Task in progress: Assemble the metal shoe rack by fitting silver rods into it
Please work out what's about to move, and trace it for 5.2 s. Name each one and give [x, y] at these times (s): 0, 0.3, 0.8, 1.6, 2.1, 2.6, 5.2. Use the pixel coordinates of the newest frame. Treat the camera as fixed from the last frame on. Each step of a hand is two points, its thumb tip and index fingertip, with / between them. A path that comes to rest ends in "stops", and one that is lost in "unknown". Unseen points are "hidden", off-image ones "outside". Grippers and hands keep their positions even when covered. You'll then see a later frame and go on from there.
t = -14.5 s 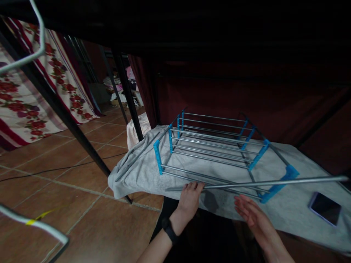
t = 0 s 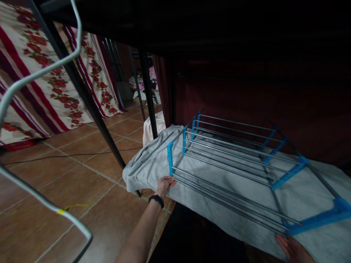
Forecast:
silver metal rod: [217, 201] [216, 200] [216, 199] [215, 198] [215, 196] [212, 198] [251, 189]

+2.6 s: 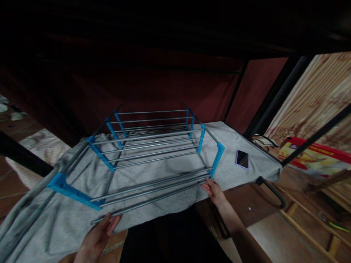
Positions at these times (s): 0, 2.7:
silver metal rod: [158, 199] [177, 172]
right hand: [206, 179]/[209, 182] [190, 201]/[186, 201]

